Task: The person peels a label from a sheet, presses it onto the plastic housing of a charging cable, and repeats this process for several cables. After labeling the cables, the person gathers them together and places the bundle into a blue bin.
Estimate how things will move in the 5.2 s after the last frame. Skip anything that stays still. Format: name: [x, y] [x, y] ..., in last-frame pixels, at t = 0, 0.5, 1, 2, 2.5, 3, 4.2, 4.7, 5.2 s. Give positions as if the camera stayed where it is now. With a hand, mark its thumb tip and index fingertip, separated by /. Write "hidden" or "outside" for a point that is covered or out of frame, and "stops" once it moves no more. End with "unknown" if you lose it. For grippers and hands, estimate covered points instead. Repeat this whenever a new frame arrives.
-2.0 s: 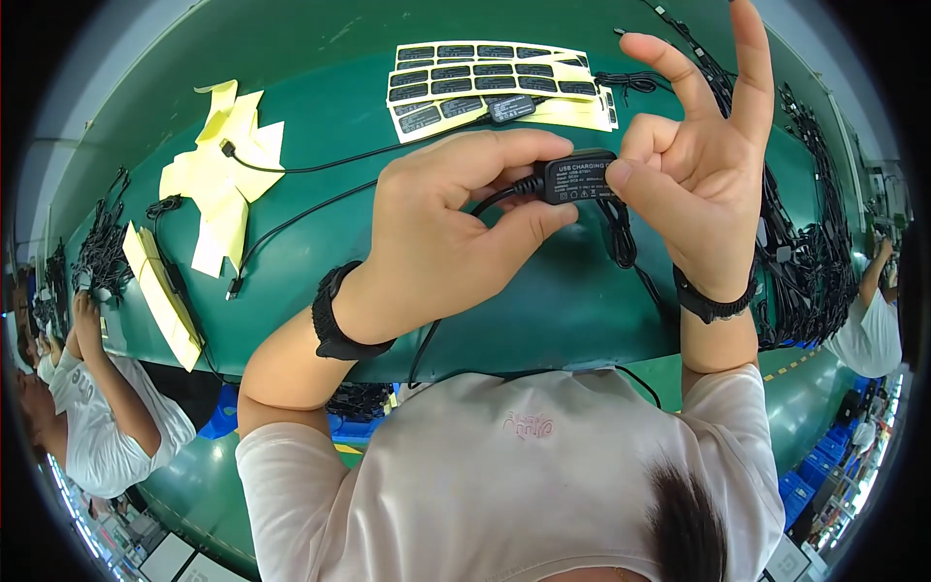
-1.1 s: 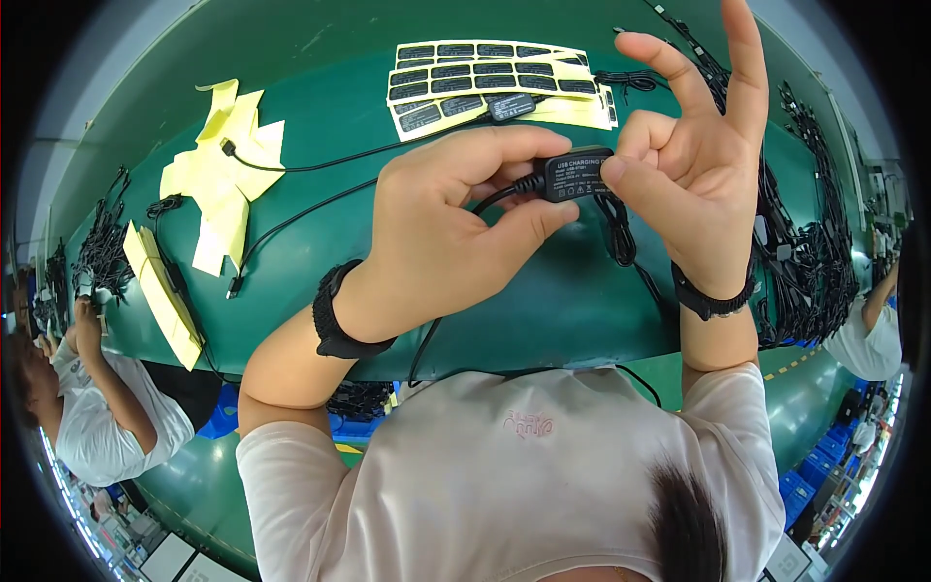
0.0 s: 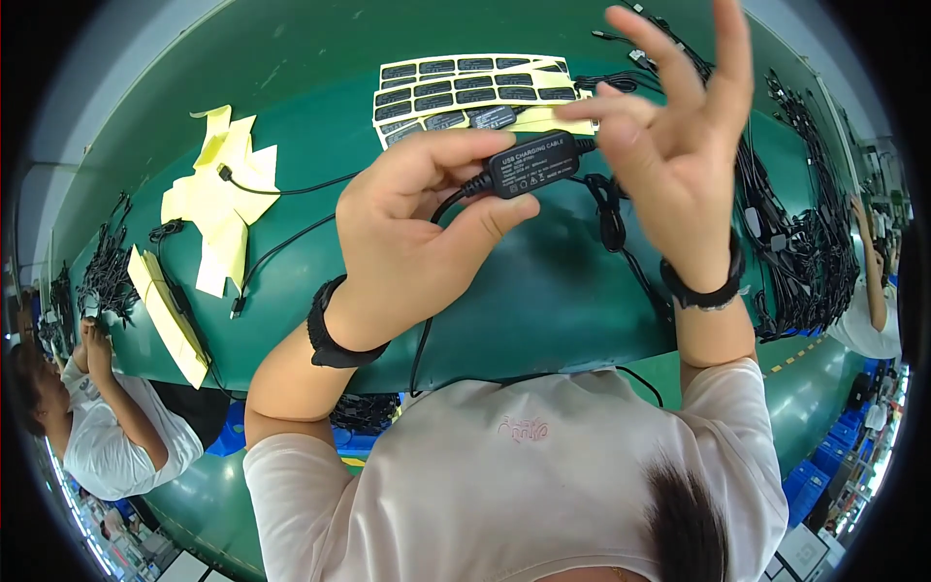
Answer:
black charging cable with inline housing: [532, 163] [541, 167] [544, 154] [544, 191] [553, 180] [546, 178] [648, 153] [621, 83] outside
black adhesive label: hidden [757, 26] [725, 16] [707, 8] [781, 40] outside [753, 21] outside outside
black adhesive label: [534, 164] [540, 170] [540, 178] [541, 192] [555, 180] [546, 184] [649, 155] [621, 83] outside
left hand: [526, 213]/[510, 143] [511, 175]/[513, 148] [565, 179]/[541, 152] [533, 211]/[520, 173] [527, 199]/[532, 148] [519, 210]/[513, 153] [336, 358]/[344, 323] [88, 187]/[76, 217] [239, 4]/[216, 11]
right hand: [628, 78]/[766, 27] [579, 154]/[744, 43] [582, 128]/[705, 36] [571, 149]/[712, 31] [604, 135]/[773, 60] [619, 123]/[711, 3] [697, 171]/[748, 44] [717, 130]/outside outside

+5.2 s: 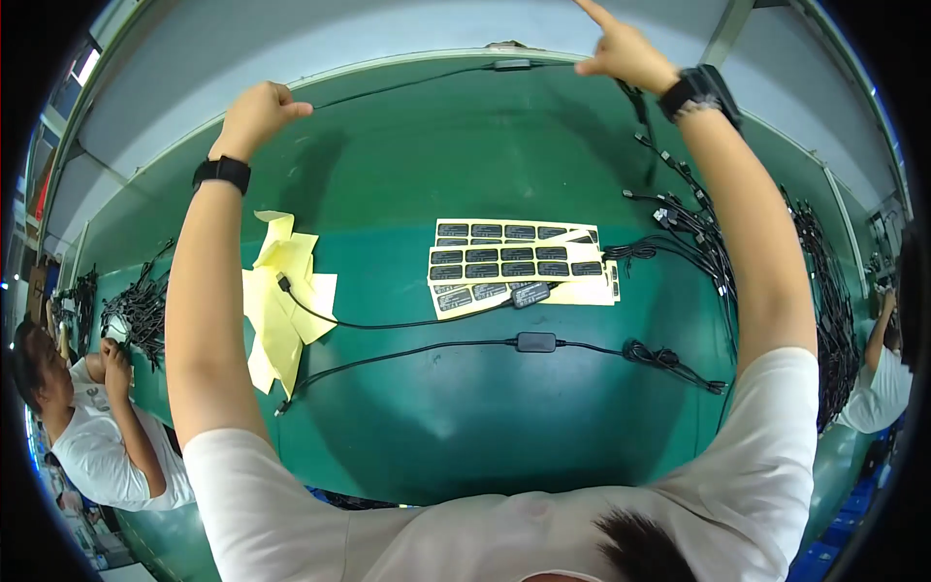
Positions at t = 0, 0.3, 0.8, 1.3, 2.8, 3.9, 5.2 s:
black charging cable with inline housing: [511, 65] [457, 117] stops
black charging cable with inline housing: hidden hidden hidden hidden [534, 388] [519, 345] [519, 345]
black adhesive label: [744, 153] [758, 156] [773, 159] hidden [590, 311] [758, 209] [732, 284]
black adhesive label: [511, 65] [457, 117] stops
left hand: [305, 118]/[283, 115] [339, 119]/[331, 92] [562, 490]/[612, 459] [631, 404]/[670, 360] [474, 407]/[483, 373] [543, 408]/[555, 382] [632, 328]/[631, 292]
right hand: [580, 77]/outside [566, 100]/[574, 25] [739, 203]/[763, 154] [764, 234]/[784, 178] [577, 391]/[580, 338] [726, 278]/[753, 223] [676, 384]/[724, 300]

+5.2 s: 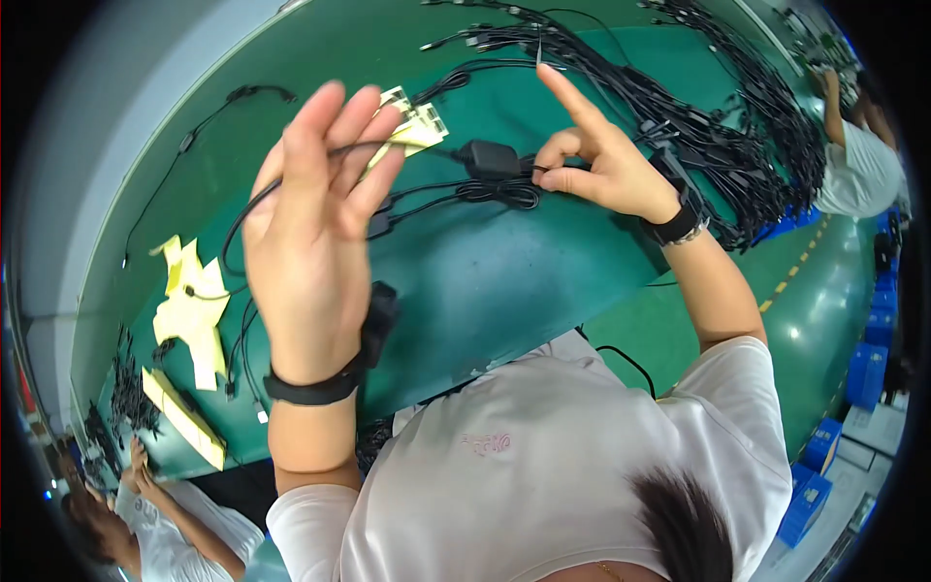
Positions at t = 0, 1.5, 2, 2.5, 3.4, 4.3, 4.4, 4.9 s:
black charging cable with inline housing: [490, 159] [382, 245] stops
black charging cable with inline housing: hidden hidden [653, 22] [512, 127] [403, 275] [395, 270] stops
black charging cable with inline housing: hidden hidden hidden hidden hidden [646, 137] [650, 137] [602, 89]
black adhesive label: [540, 47] [589, 12] [578, 3] outside [397, 177] [679, 46] [674, 63] hidden
left hand: [299, 123]/[345, 100] [235, 420]/[264, 358] [574, 146]/[561, 103] [456, 96]/[491, 93] [193, 373]/[205, 360] [366, 286]/[356, 266] [367, 282]/[360, 265] [423, 146]/[403, 90]
right hand: [548, 186]/[541, 66] [607, 92]/[594, 25] outside [549, 136]/outside [462, 259]/[390, 219] [652, 127]/[670, 58] [657, 142]/[671, 76] [649, 111]/outside

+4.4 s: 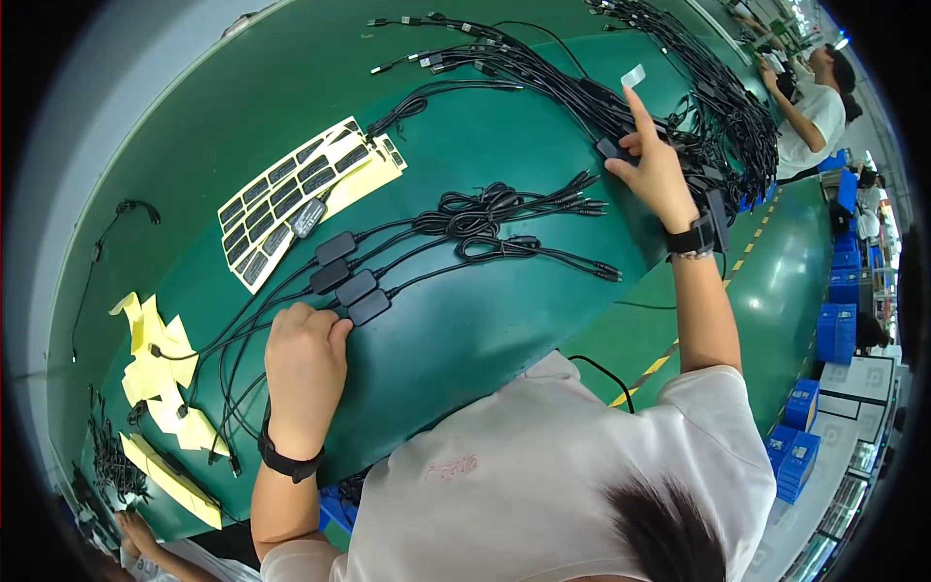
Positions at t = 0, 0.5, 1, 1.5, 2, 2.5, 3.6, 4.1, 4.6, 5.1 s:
black charging cable with inline housing: [611, 151] [607, 149] [495, 265] [389, 326] [377, 324] stops
black charging cable with inline housing: hidden hidden hidden hidden hidden hidden hidden hidden outside [446, 313]
black adhesive label: [633, 76] outside [618, 39] [427, 212] [405, 247] [600, 45] hidden hidden hidden [623, 17]
left hand: [342, 329]/[333, 313] [405, 203]/[384, 145] [260, 366]/[235, 355] [299, 385]/[295, 399] [316, 381]/[303, 361] [355, 379]/[333, 350] [550, 279]/[559, 215] [604, 29]/[579, 6] unknown
right hand: [616, 154]/[631, 89] [640, 158]/outside [613, 228]/[620, 64] [480, 275]/[430, 248] [459, 285]/[414, 275] [611, 115]/[610, 57] unknown

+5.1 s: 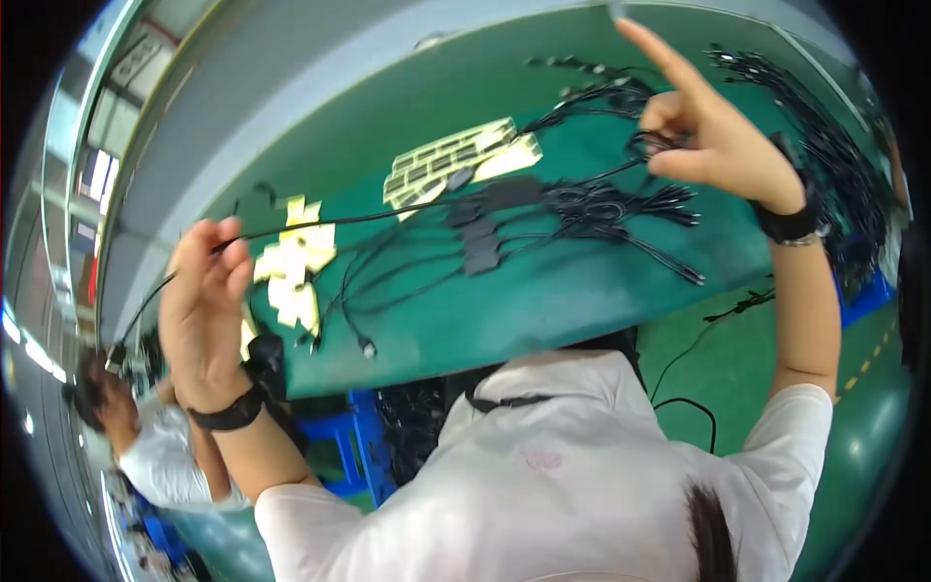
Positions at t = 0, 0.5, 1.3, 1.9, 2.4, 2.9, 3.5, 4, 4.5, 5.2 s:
black charging cable with inline housing: [512, 192] [488, 291] [479, 282] stops
black charging cable with inline housing: hidden hidden hidden hidden [639, 376] [639, 376] [590, 383] [604, 399] [620, 391] [756, 425]
black adhesive label: [617, 10] [551, 153] hidden hidden hidden [756, 465] [671, 520] [667, 517] [655, 517] [851, 470]
left hand: [188, 251]/[210, 215] [299, 323]/[308, 318] [550, 382]/[570, 340] [465, 398]/[483, 366] [511, 420]/[524, 417] [650, 350]/[646, 353] [591, 395]/[586, 380] [604, 398]/[600, 390] [623, 366]/[621, 366] [746, 421]/[743, 427]
right hand: [656, 170]/[624, 38] [600, 258]/[554, 176] [844, 323]/[841, 309] [724, 322]/[782, 319] [728, 271]/[768, 252] [753, 479]/[753, 475] [671, 533]/[671, 527] [668, 531]/[670, 523] [656, 529]/[656, 522] [784, 484]/[840, 460]

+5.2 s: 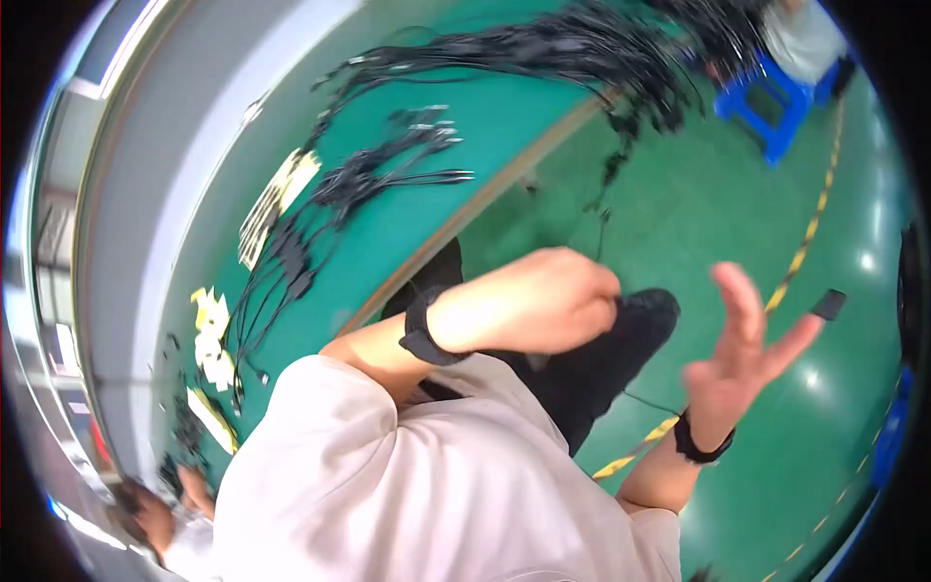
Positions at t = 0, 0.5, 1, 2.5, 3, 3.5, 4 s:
black charging cable with inline housing: [618, 303] [263, 380] [274, 319] [305, 299] [274, 301] stops
black adhesive label: [829, 304] [196, 13] [319, 180] [343, 229] [328, 121] [275, 214] [247, 230]
left hand: [591, 303]/[601, 312] [285, 411]/[285, 396] [251, 377]/[244, 359] [304, 325]/[293, 326] [205, 381]/[207, 362] [289, 272]/[271, 240] [262, 280]/[256, 252]
right hand: [706, 367]/[803, 297] [330, 237]/outside [380, 205]/[305, 202] [355, 257]/[328, 259] [324, 130]/[331, 106] [274, 200]/[276, 198] [243, 212]/[247, 212]

